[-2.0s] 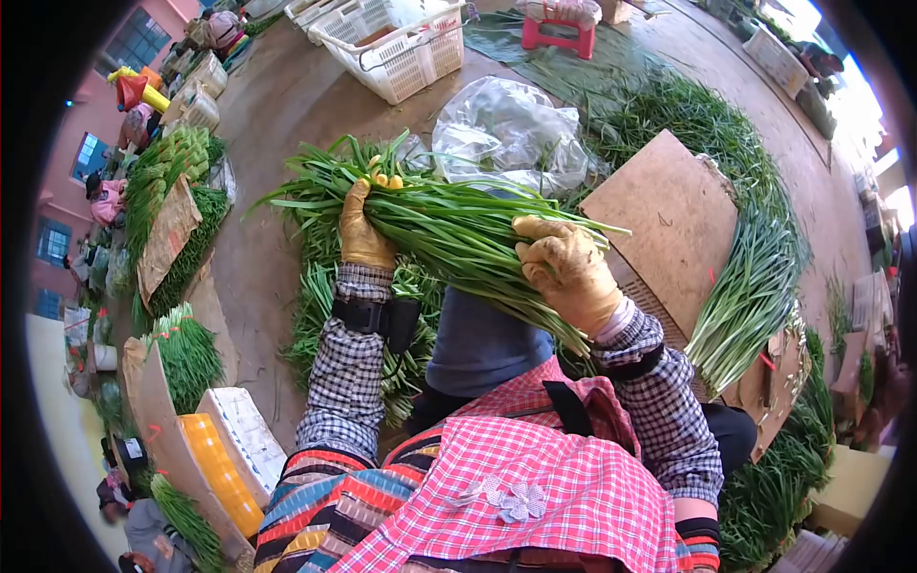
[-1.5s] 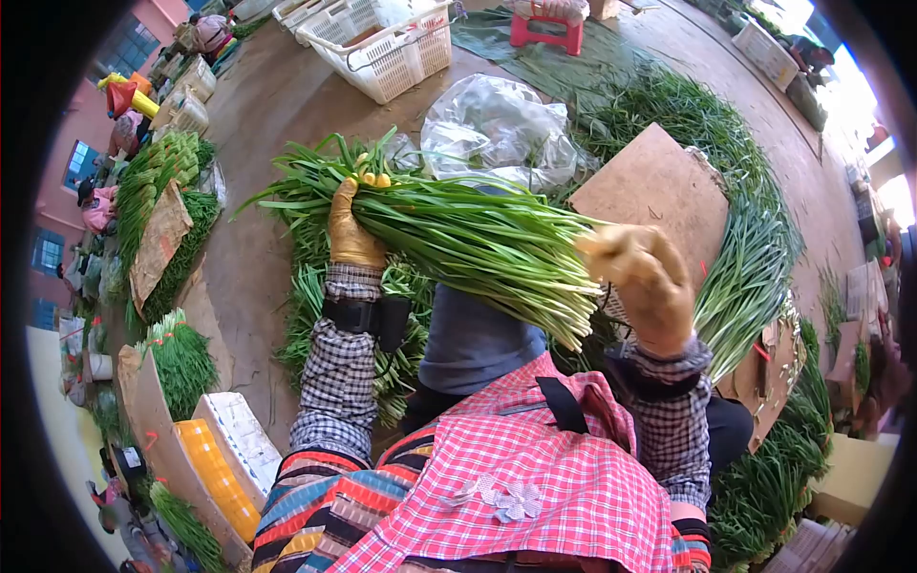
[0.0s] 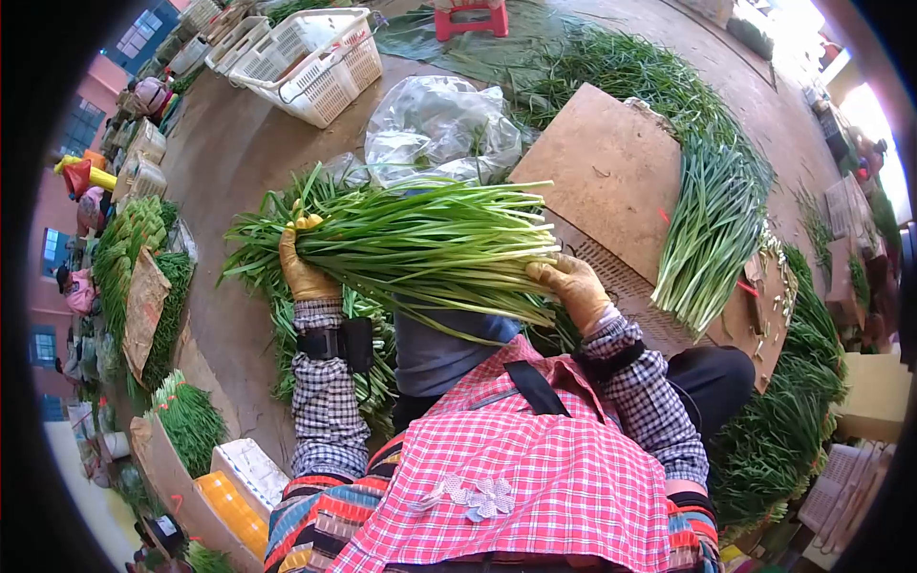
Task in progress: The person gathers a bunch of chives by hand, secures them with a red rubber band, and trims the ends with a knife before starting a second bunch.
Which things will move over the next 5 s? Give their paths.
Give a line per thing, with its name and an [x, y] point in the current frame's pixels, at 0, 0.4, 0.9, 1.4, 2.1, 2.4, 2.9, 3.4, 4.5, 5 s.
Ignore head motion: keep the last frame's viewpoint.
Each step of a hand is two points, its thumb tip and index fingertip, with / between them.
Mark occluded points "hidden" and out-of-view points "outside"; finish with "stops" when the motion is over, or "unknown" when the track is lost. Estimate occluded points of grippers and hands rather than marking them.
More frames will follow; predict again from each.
right hand: [536, 270]/[526, 264] [516, 271]/[506, 256] [524, 266]/[510, 257] [562, 282]/[552, 276] [531, 279]/[516, 274] [560, 281]/[552, 278] [539, 291]/[512, 288] [526, 292]/[510, 284] [538, 297]/[507, 277] [562, 317]/[560, 316]

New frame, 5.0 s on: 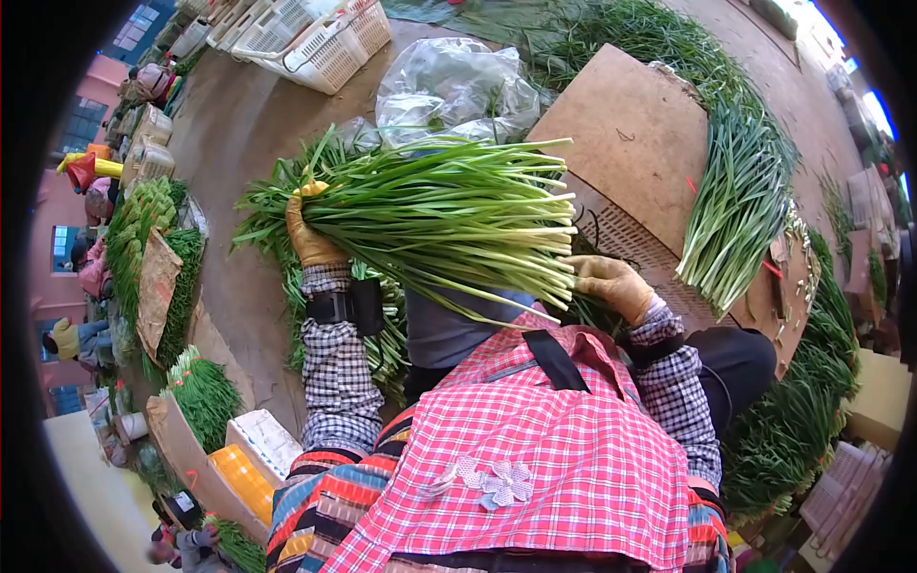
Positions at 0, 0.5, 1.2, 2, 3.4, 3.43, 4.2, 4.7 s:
bunch of green chives: [411, 209] [409, 213] [413, 213] [409, 213] [361, 245] [357, 245] [337, 252] [313, 288]
left hand: [295, 195]/[310, 187] [290, 197]/[308, 187] [292, 194]/[308, 185] [292, 196]/[306, 189] [250, 208]/[260, 134] [247, 209]/[256, 134] [233, 229]/[238, 138] [216, 279]/[213, 187]
right hand: [582, 286]/[581, 285] [560, 251]/[546, 249] [572, 285]/[571, 277] [573, 291]/[572, 268] [559, 214]/[553, 194] [561, 210]/[559, 197] [589, 243]/[581, 218] [448, 305]/[365, 255]

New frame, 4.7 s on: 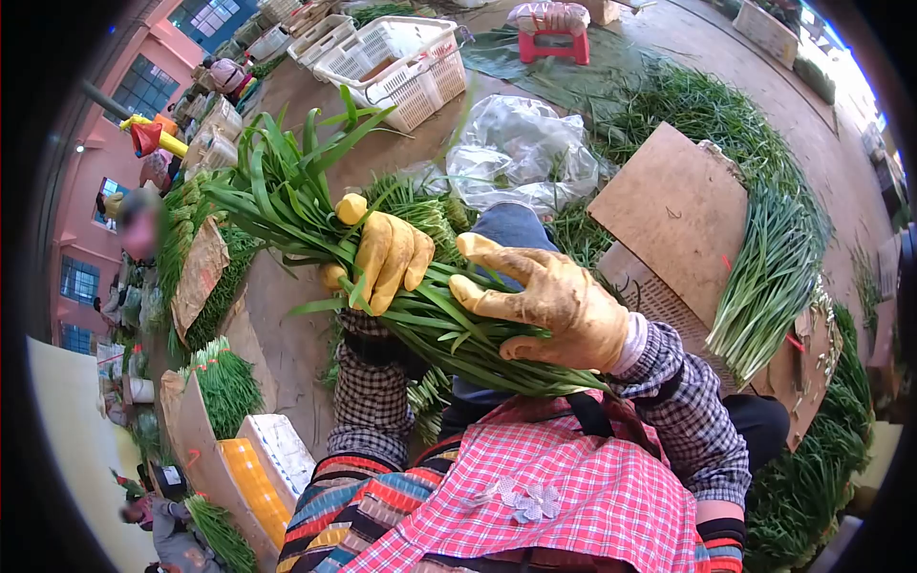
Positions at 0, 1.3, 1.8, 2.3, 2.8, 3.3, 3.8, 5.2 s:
bunch of green chives: [423, 304] [443, 302] [444, 313] [443, 313] [452, 310] [445, 310] [437, 260] [498, 178]
left hand: [326, 276]/[361, 200] [339, 278]/[357, 210] [331, 284]/[352, 218] [331, 283]/[353, 217] [335, 280]/[355, 216] [338, 277]/[350, 208] [367, 204]/[406, 149] [464, 86]/[491, 70]
right hand: [515, 342]/[462, 287] [748, 217]/[733, 193] [583, 341]/[580, 340] [587, 330]/[593, 326] [594, 332]/[592, 317] [639, 372]/[647, 365] [568, 360]/[548, 278] [649, 325]/[664, 280]

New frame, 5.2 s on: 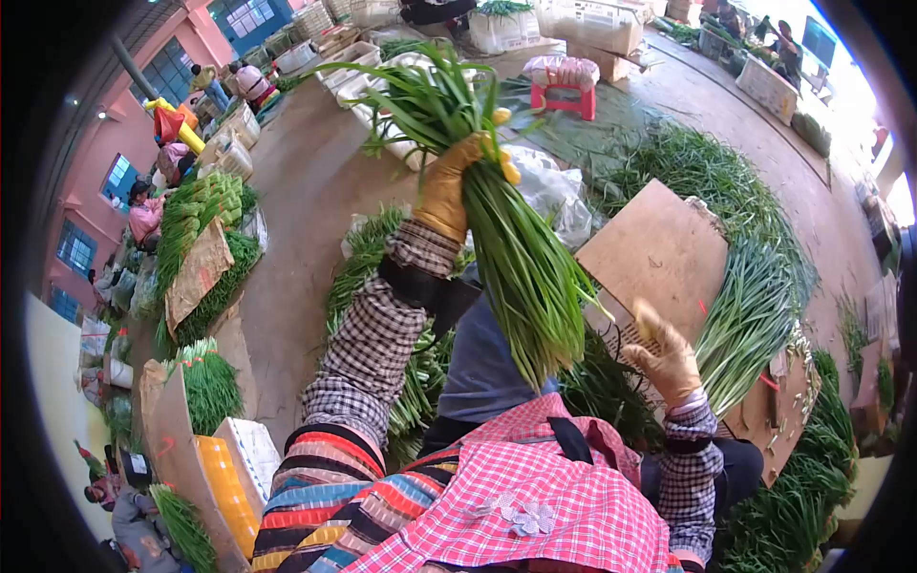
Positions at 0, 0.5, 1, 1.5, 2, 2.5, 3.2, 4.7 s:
bunch of green chives: [499, 215] [663, 239] [722, 289] [665, 256] [640, 270] [645, 274] stops
left hand: [480, 136]/[503, 125] [673, 152]/[672, 133] [605, 254]/[621, 248] [618, 289]/[657, 317] [625, 314]/[637, 324] [623, 311]/[640, 323] [624, 322]/[630, 330] [631, 323]/[631, 330]
right hand: [622, 356]/[638, 317] [620, 278]/[623, 252] [709, 296]/[699, 270] [668, 224]/[680, 229] [634, 328]/[681, 301] [654, 338]/[651, 332] [648, 352]/[656, 343] [633, 332]/[629, 335]

